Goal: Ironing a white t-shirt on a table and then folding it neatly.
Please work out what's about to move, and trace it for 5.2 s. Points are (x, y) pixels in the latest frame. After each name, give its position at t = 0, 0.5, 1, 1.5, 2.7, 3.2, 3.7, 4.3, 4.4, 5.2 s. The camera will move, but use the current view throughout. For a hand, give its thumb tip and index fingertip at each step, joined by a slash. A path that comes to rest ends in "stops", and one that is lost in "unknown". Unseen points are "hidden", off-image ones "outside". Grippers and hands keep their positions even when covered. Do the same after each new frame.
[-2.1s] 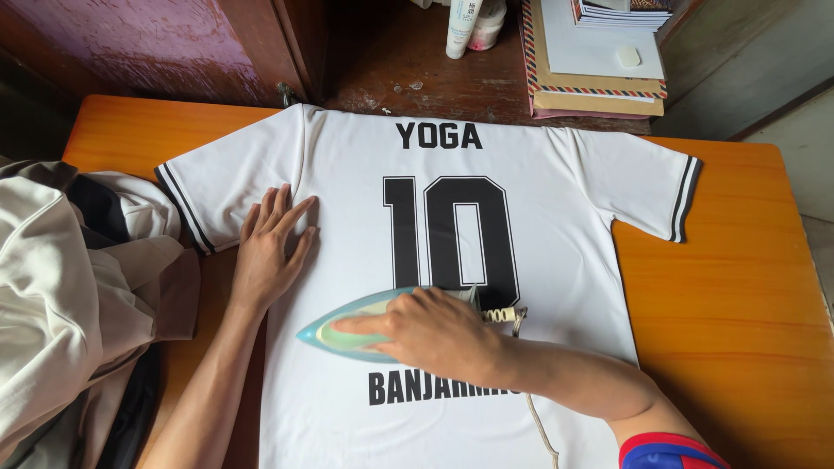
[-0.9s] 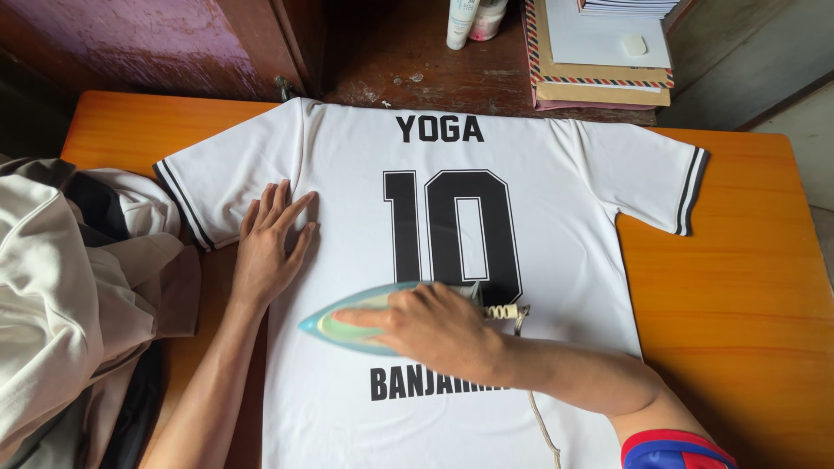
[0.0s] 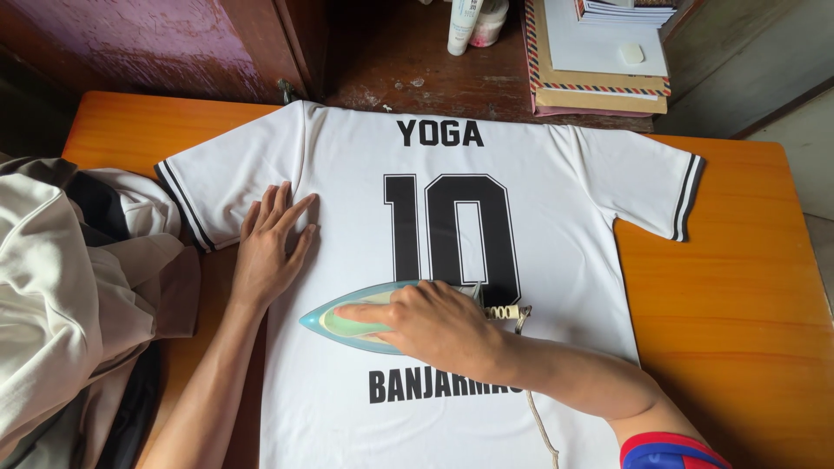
blue and cream clothes iron: (396, 318) (391, 332) (402, 297) (390, 339) (385, 361) (405, 291) (381, 376) (387, 329) (376, 408) (356, 389)
left hand: (313, 228)/(311, 196) (311, 230)/(311, 197) (311, 231)/(311, 198) (311, 229)/(309, 197) (309, 230)/(310, 198) (309, 229)/(307, 197) (311, 229)/(309, 198) (311, 232)/(308, 199) (308, 231)/(305, 200) (312, 229)/(302, 219)
right hand: (368, 342)/(335, 308) (370, 365)/(333, 333) (374, 311)/(350, 277) (372, 348)/(330, 338) (368, 377)/(319, 375) (373, 298)/(349, 265) (361, 390)/(318, 385) (376, 335)/(337, 316) (383, 419)/(326, 430) (367, 398)/(312, 389)

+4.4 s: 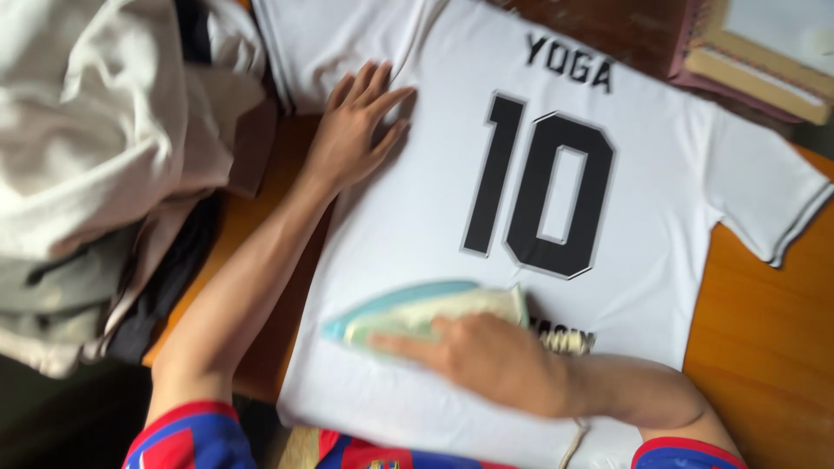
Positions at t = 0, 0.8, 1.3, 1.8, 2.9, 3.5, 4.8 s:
blue and cream clothes iron: (430, 323) (420, 298) (443, 290) (434, 339) (493, 349) (548, 297) (511, 379)
left hand: (402, 123)/(409, 88) (403, 124)/(395, 109) (408, 121)/(417, 87) (411, 111)/(424, 81) (464, 176)/(484, 134) stops
right hand: (433, 336)/(377, 326) (423, 311)/(375, 282) (432, 294)/(401, 268) (423, 353)/(375, 338) (486, 358)/(449, 339) (532, 297)/(529, 253) (518, 390)/(475, 367)

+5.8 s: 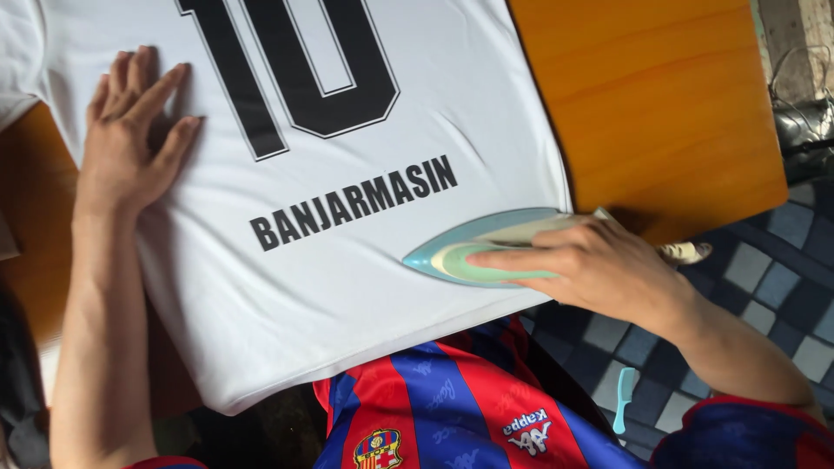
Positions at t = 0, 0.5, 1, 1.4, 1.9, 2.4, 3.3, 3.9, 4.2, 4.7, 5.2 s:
blue and cream clothes iron: (508, 248) (642, 175) (643, 130) (633, 150) stops
white printed t-shirt: (332, 143) (332, 143) (332, 143) (308, 127) (345, 124) (346, 130) (361, 134) (334, 150) (368, 189) (368, 192) (308, 186)
left hand: (197, 120)/(181, 66) (212, 132)/(202, 89) (240, 169)/(231, 114) (254, 179)/(244, 126) (262, 188)/(267, 144) (268, 19)/outside outside (237, 121)/(197, 61) (312, 169)/(262, 101) (281, 150)/(271, 124) (33, 82)/(23, 60)
right hand: (514, 282)/(473, 257) (626, 171)/(635, 113) (623, 104)/(639, 43) (480, 117)/(485, 63) (490, 136)/(498, 87) outside outside (358, 58)/(335, 10) (411, 115)/(400, 70) (376, 48)/(354, 13) (305, 34)/(310, 11)

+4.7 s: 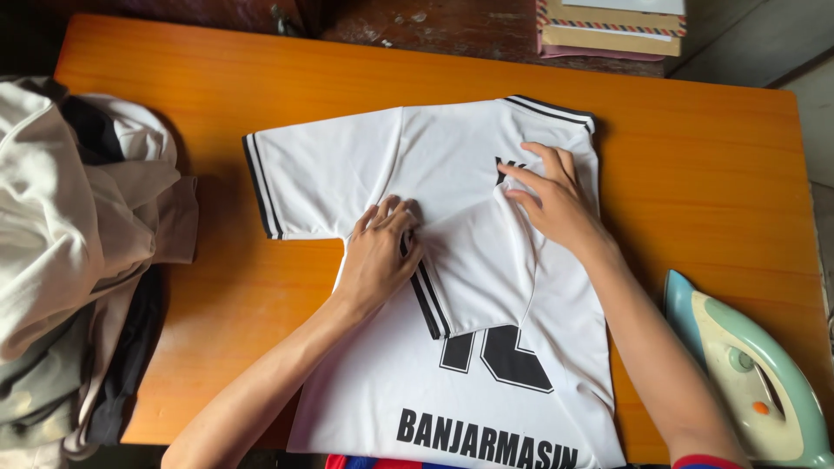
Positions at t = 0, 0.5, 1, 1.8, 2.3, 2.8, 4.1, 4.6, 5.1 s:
white printed t-shirt: (467, 297) (422, 276) (403, 263) (414, 268) (420, 272) (416, 273) (427, 270) (419, 259) (428, 259)
left hand: (415, 244)/(414, 222) (285, 157)/(285, 143) (227, 110)/(220, 93) (273, 162)/(236, 116) (284, 193)/(235, 130) (355, 261)/(361, 202) (333, 204)/(333, 192) (266, 133)/(256, 123) (361, 143)/(353, 100)
right hand: (514, 191)/(507, 164) (462, 166)/(471, 151) (398, 96)/(420, 91) (491, 133)/(510, 116) (540, 118)/(546, 123) (460, 170)/(459, 141) (469, 162)/(472, 124) (416, 120)/(412, 88) (427, 122)/(418, 94)

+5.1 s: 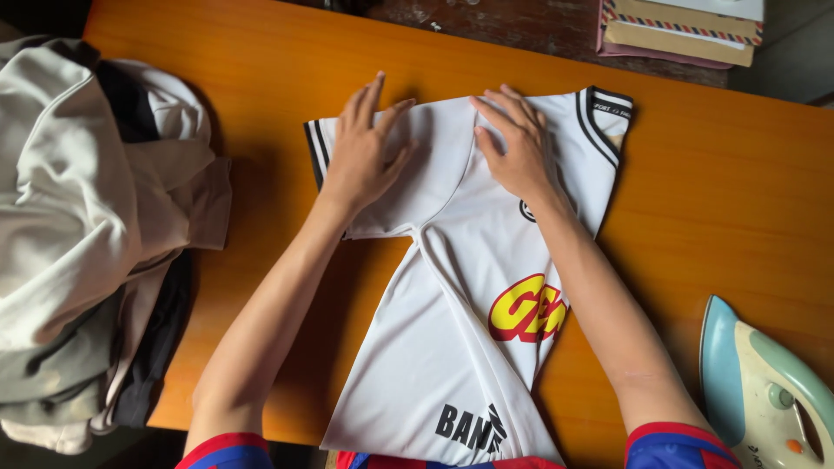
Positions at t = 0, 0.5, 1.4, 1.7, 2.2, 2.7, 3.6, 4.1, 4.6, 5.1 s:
white printed t-shirt: (463, 274) (472, 265) (488, 242) (501, 226) (525, 216) (522, 221) (506, 253) (505, 257) stops
left hand: (408, 146)/(405, 100) (408, 147)/(408, 98) (452, 159)/(454, 113) (449, 145)/(453, 97) (484, 252)/(503, 201) (480, 284)/(499, 235) (467, 337)/(498, 318) (450, 347)/(453, 337) (416, 392)/(439, 386) (418, 407)/(429, 386)
right hand: (479, 130)/(473, 99) (526, 143)/(529, 114) (535, 123)/(547, 86) (538, 118)/(546, 77) (555, 168)/(557, 132) (580, 281)/(621, 228) (473, 403)/(502, 327) (586, 393)/(566, 339) (601, 401)/(576, 376) (577, 408)/(565, 390)

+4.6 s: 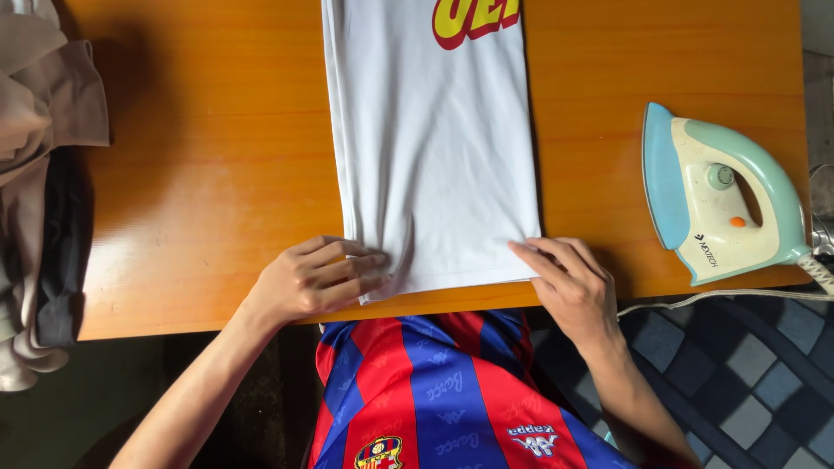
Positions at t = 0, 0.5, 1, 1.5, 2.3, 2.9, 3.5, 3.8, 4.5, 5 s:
white printed t-shirt: (433, 130) (435, 132) (437, 138) (429, 130) (433, 133) (433, 124) (426, 117) (421, 121) (414, 100) (410, 30)
left hand: (358, 288)/(379, 276) (362, 301)/(370, 279) (345, 298)/(339, 284) (337, 31)/(316, 34) (332, 30)/(324, 32) (377, 211)/(387, 189) (323, 277)/(353, 263) (321, 288)/(344, 270) (302, 189)/(303, 172) (316, 24)/(311, 18)
right hand: (544, 263)/(516, 242) (524, 277)/(508, 259) (528, 280)/(520, 262) (381, 229)/(396, 226) (339, 239)/(354, 241) (466, 242)/(418, 241) (538, 241)/(501, 248) (542, 243)/(507, 250) (566, 187)/(565, 181) (519, 47)/(522, 59)

